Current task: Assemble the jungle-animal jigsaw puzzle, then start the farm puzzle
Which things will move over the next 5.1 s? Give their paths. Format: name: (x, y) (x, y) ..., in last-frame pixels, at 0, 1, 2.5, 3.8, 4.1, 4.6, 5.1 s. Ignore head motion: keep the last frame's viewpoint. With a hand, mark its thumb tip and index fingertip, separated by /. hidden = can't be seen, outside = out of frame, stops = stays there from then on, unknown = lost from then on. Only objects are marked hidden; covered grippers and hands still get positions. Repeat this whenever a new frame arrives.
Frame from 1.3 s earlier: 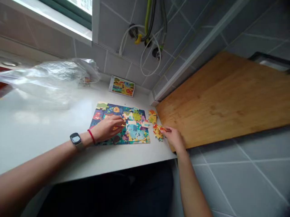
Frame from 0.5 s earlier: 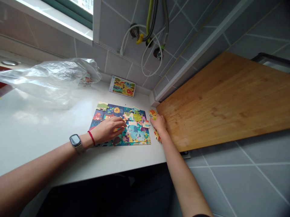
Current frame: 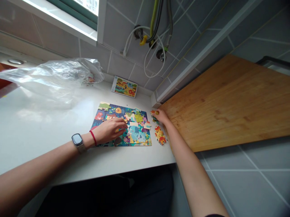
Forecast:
orange and yellow puzzle piece: (155, 112) (155, 104) (144, 106) (142, 103) stops
right hand: (153, 113)/(154, 111) (151, 108)/(153, 105) (145, 108)/(146, 103) (154, 114)/(155, 109) (158, 113)/(157, 107) (161, 112)/(160, 106) (154, 119)/(155, 117)

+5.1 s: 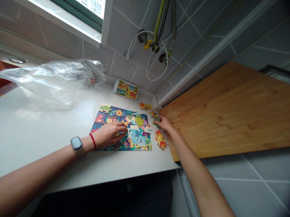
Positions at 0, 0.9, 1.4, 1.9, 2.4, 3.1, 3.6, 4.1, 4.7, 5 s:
yellow puzzle piece with grey rock: (117, 145) (117, 145) (117, 145) (117, 145) (117, 145) (118, 140) (119, 140) (120, 139) (121, 139) (117, 137)
yellow spotted animal puzzle piece: hidden hidden (116, 127) (113, 126) (110, 128) (115, 125) (111, 130) stops
left hand: (127, 133)/(126, 135) (123, 125)/(122, 124) (114, 119)/(120, 118) (114, 133)/(120, 119) (110, 130)/(115, 123) (114, 124)/(111, 118) (112, 128)/(110, 122) (114, 127)/(110, 125) stops
right hand: (155, 122)/(156, 120) (153, 121)/(151, 119) (138, 115)/(135, 114) (129, 123)/(127, 121) (131, 122)/(128, 120) (114, 146)/(114, 134) (118, 142)/(116, 131) (115, 146)/(115, 133) (119, 144)/(114, 139) (114, 146)/(112, 141)

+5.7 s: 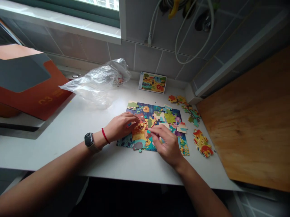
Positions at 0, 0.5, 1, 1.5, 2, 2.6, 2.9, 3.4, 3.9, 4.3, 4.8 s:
light green puzzle piece: (170, 118) (170, 118) (170, 118) (170, 118) (170, 118) (170, 118) (171, 115) (175, 115) (178, 115) (180, 115) (180, 115)
tree branch puzzle piece: (150, 122) (150, 122) (150, 122) (150, 122) (150, 122) (150, 120) (150, 117) (161, 105) (168, 106) stops
yellow puzzle piece with grey rock: (138, 142) (137, 141) (136, 136) stops
yellow spotted animal puzzle piece: (139, 128) (142, 127) (139, 125) (140, 123) (141, 122) (144, 120) stops
left hand: (139, 124)/(140, 125) (139, 150)/(147, 122) (136, 131)/(142, 120) (136, 126)/(139, 123) (137, 123)/(139, 125) (138, 130)/(139, 125) (138, 129)/(140, 125) (137, 129)/(139, 125) (143, 124)/(147, 120) (148, 117)/(150, 116) (148, 131)/(150, 122)
right hand: (153, 134)/(146, 131) (162, 125)/(158, 122) (164, 122)/(161, 119) (177, 118)/(174, 115) (151, 132)/(149, 124) (150, 131)/(149, 121) (155, 125)/(151, 116) (164, 109)/(161, 105) (174, 114)/(169, 110) (196, 108)/(190, 106) (243, 119)/(228, 112)

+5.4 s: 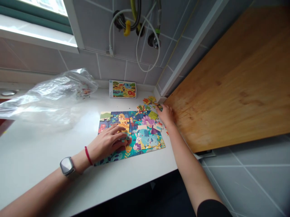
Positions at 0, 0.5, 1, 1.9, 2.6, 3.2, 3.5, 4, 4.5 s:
green and ochre puzzle piece: (159, 107) (159, 106) (143, 117) (132, 120) (135, 121) (159, 108) (158, 108) hidden hidden
left hand: (126, 142)/(128, 138) (117, 130)/(118, 129) (117, 133)/(122, 131) (118, 134)/(122, 134) stops
right hand: (157, 108)/(159, 106) (158, 108)/(158, 104) (139, 117)/(140, 113) (133, 121)/(132, 116) (134, 120)/(134, 109) (163, 104)/(168, 99) (175, 104)/(176, 101) (139, 113)/(140, 107) (141, 115)/(139, 109)

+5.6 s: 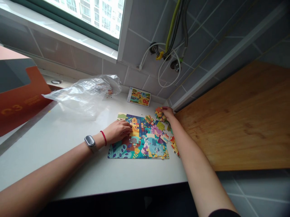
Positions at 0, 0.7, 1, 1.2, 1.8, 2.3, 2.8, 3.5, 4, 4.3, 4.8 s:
orange and yellow puzzle piece: (159, 112) (143, 127) (144, 128) (146, 128) (146, 128) (155, 121) (166, 121) (170, 153) (163, 149) (164, 151) (165, 152)
blue elephant puzzle section: (155, 148) (155, 148) (155, 148) (155, 148) (155, 148) (155, 148) (155, 148) (151, 138) (141, 131) (139, 129) (137, 128)
yellow spotted animal puzzle piece: (135, 129) (135, 129) (135, 129) (135, 129) (135, 129) (135, 129) (135, 129) (135, 129) (127, 127) stops
left hand: (131, 131)/(132, 133) (131, 132)/(132, 133) (131, 134)/(132, 134) (131, 134)/(132, 134) (131, 135)/(134, 133) (131, 135)/(134, 133) (132, 135)/(135, 132) (151, 160)/(157, 151) (144, 148)/(148, 141) stops
right hand: (159, 109)/(161, 108) (145, 125)/(145, 124) (146, 126)/(145, 124) (148, 125)/(147, 123) (149, 125)/(147, 123) (159, 121)/(158, 119) (171, 120)/(168, 118) (172, 150)/(170, 148) (166, 145)/(165, 146) (169, 147)/(166, 142) (162, 156)/(160, 151)

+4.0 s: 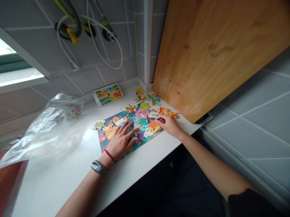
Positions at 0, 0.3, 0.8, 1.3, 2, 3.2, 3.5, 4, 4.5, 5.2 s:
lion face puzzle piece: (175, 116) (175, 116) (175, 116) (175, 116) (168, 118) (151, 121) (143, 126) (143, 126) (143, 126) (140, 126)
lion body puzzle piece: (167, 112) (167, 112) (167, 112) (167, 112) (167, 112) (167, 112) (167, 112) (165, 109) (150, 133) (148, 132)
right hand: (155, 121)/(155, 122) (158, 121)/(154, 118) (156, 133)/(152, 129) (173, 122)/(171, 113) (167, 123)/(168, 115) (150, 124)/(151, 121) (150, 120)/(148, 118) (161, 112)/(161, 108) (143, 139)/(146, 130) (146, 137)/(145, 131)

